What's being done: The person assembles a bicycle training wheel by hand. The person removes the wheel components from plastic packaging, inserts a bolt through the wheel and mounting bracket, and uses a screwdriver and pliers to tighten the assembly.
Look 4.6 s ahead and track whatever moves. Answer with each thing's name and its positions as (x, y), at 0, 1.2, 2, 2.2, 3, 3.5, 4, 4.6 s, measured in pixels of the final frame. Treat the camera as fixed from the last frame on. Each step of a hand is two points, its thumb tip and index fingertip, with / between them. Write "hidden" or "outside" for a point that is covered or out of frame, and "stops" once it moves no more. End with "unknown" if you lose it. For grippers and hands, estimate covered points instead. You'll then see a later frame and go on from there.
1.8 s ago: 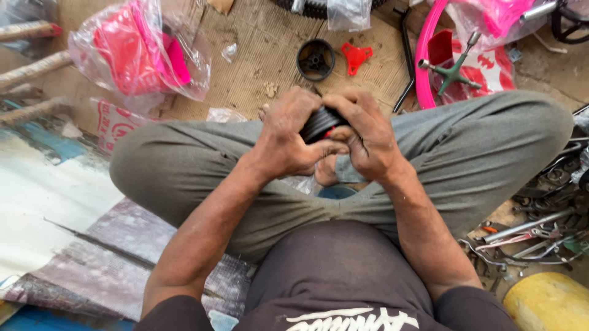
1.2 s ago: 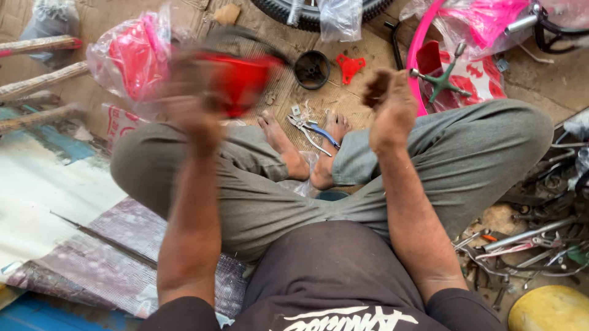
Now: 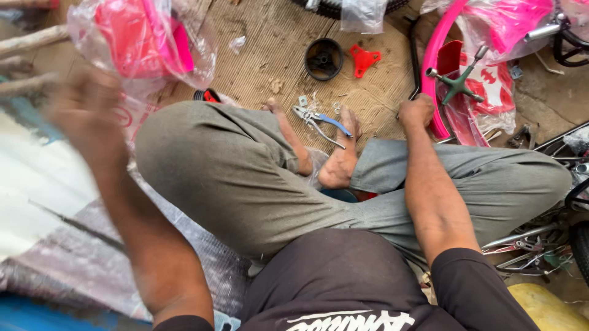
black plastic spoked wheel: (324, 59) (324, 59) (324, 59) (324, 59) (378, 24) (370, 35) (359, 3) (364, 34)
black bent metal bracket: (415, 66) (345, 52) (354, 68) (318, 82) (317, 87) (320, 93) (326, 109) (288, 98)
left hand: (112, 76)/(111, 83) (353, 56)/(353, 43) (359, 65)/(361, 53) (336, 37)/(331, 31) (337, 65)/(337, 57) (345, 63)/(340, 57) (357, 51)/(359, 44) (364, 48)/(347, 61)
right hand: (399, 99)/(408, 103) (345, 85)/(350, 82) (366, 33)/(377, 21) (365, 39)/(370, 35) (384, 46)/(402, 17) (358, 63)/(383, 46) (356, 113)/(354, 110) (393, 48)/(396, 41)

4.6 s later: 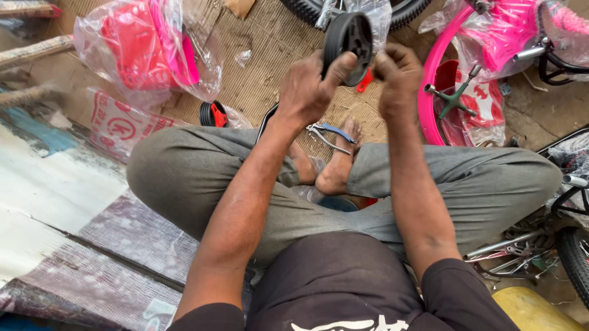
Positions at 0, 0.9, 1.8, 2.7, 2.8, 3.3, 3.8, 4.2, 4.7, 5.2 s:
black plastic spoked wheel: (349, 49) (352, 36) (364, 61) (378, 81) (380, 86) (385, 99) (384, 108) (371, 125) (365, 127) (358, 122)
black bent metal bracket: (272, 112) (300, 120) (277, 121) (275, 140) (273, 143) (279, 148) (273, 146) (287, 145) (281, 144) (275, 143)
left hand: (348, 63)/(334, 74) (301, 38)/(332, 73) (352, 67)/(339, 73) (351, 63)/(341, 112) (351, 62)/(343, 115) (352, 68)/(353, 123) (360, 90)/(341, 133) (353, 88)/(350, 136) (351, 92)/(345, 138) (347, 88)/(344, 133)
right hand: (379, 61)/(381, 54) (351, 101)/(353, 94) (384, 75)/(386, 68) (409, 75)/(410, 68) (402, 76)/(406, 70) (393, 87)/(393, 80) (384, 110)/(387, 104) (381, 118)/(378, 116) (365, 131)/(363, 125) (367, 129)/(362, 120)

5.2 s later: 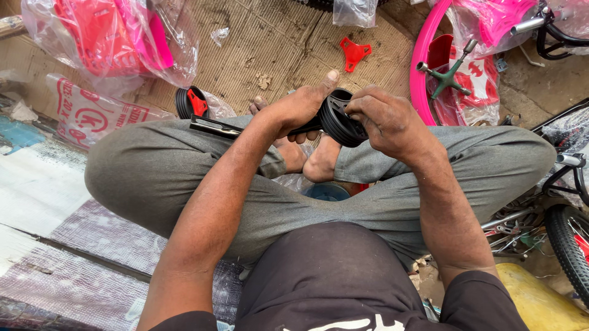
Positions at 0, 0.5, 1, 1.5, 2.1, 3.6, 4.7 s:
black plastic spoked wheel: (345, 118) (345, 116) (367, 99) (360, 97) (360, 98) (360, 77) (360, 95)
black bent metal bracket: (258, 133) (252, 134) (271, 126) (272, 133) (268, 130) (326, 114) (258, 141)
left hand: (333, 71)/(331, 120) (338, 74)/(324, 124) (365, 107)/(339, 119) (359, 97)/(339, 113) (364, 104)/(337, 117) (340, 73)/(337, 101) (356, 100)/(343, 112)
right hand: (356, 117)/(350, 107) (354, 110)/(351, 103) (374, 100)/(379, 91) (367, 101)/(364, 91) (375, 95)/(374, 87) (383, 81)/(385, 62) (384, 83)/(379, 71)

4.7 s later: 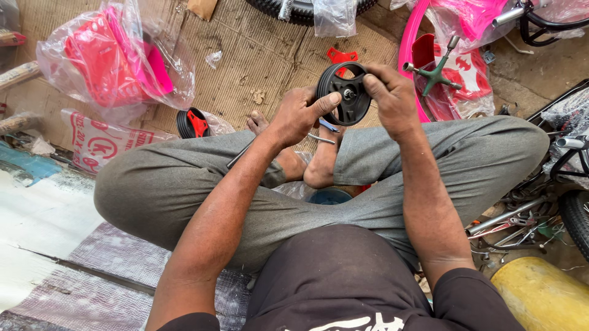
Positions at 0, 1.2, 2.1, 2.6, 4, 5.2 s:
black plastic spoked wheel: (344, 93) (317, 76) (313, 70) (306, 86) (274, 60) (282, 68)
black bent metal bracket: (250, 147) (290, 133) (236, 112) (235, 142) (196, 97) (190, 96)
red-handled screwdriver: hidden hidden hidden hidden (387, 71) (398, 52)
left hand: (337, 97)/(330, 112) (307, 81)/(313, 74) (310, 83)/(298, 60) (299, 97)/(285, 71) (272, 70)/(259, 62) (278, 78)/(265, 64)
right hand: (366, 79)/(361, 69) (557, 154)/(567, 148) (367, 178)/(368, 170) (401, 184)/(397, 178) (318, 70)/(300, 55) (323, 75)/(307, 62)

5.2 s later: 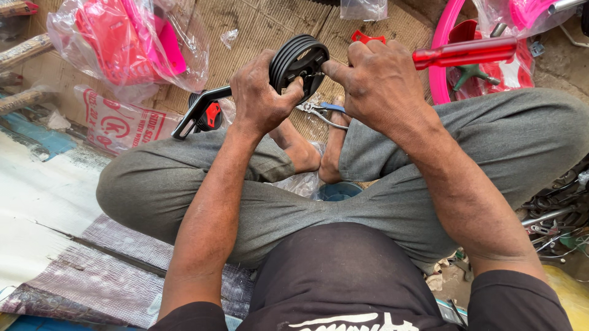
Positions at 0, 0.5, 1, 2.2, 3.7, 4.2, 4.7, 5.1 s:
black bent metal bracket: (207, 97) (212, 104) (209, 109) (212, 114) (232, 116) (227, 116) stops
red-handled screwdriver: (425, 59) (423, 63) (385, 131) (353, 157) (345, 155) (349, 156) (340, 157) (340, 165)
right hand: (342, 79)/(326, 65) (343, 88)/(327, 77) (318, 98)/(310, 80) (307, 88)/(302, 91) (314, 77)/(312, 79) (314, 83)/(314, 86) (312, 82)/(310, 83) (310, 79)/(312, 78)

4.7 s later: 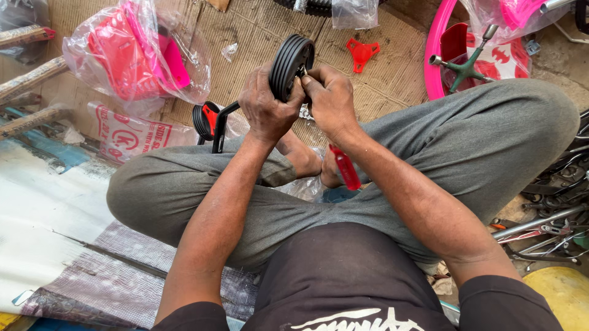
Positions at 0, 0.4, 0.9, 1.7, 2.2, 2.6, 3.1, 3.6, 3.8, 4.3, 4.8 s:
black plastic spoked wheel: (293, 67) (294, 67) (291, 67) (290, 58) (290, 57) (291, 59) (274, 51) (285, 39) (289, 44) (311, 60) (315, 55)
black bent metal bracket: (224, 113) (222, 114) (228, 114) (240, 111) (239, 110) (240, 110) hidden hidden hidden (241, 103) (241, 100)
red three-pronged hub cap: (361, 53) (361, 53) (361, 53) (361, 53) (361, 53) (361, 53) (361, 53) (361, 53) (350, 41) (332, 44) (323, 54)
red-handled screwdriver: (336, 150) (336, 157) (319, 113) (345, 92) (367, 105) (341, 93) (376, 59) (354, 87) (346, 97) (346, 97) hidden
left hand: (299, 77)/(275, 61) (299, 78)/(278, 60) (298, 77)/(275, 60) (290, 68)/(281, 61) (292, 66)/(283, 62) (292, 66)/(282, 61) (266, 55)/(266, 52) (242, 30)/(277, 47) (244, 30)/(271, 56) (276, 42)/(292, 63) (279, 30)/(304, 48)
right hand: (306, 79)/(304, 81) (303, 76)/(305, 76) (302, 71)/(305, 71) (307, 64)/(314, 65) (304, 65)/(313, 68) (307, 63)/(314, 67) (350, 40)/(352, 35) (348, 60)/(351, 36) (348, 55)/(350, 34) (330, 56)/(334, 35) (312, 60)/(318, 48)

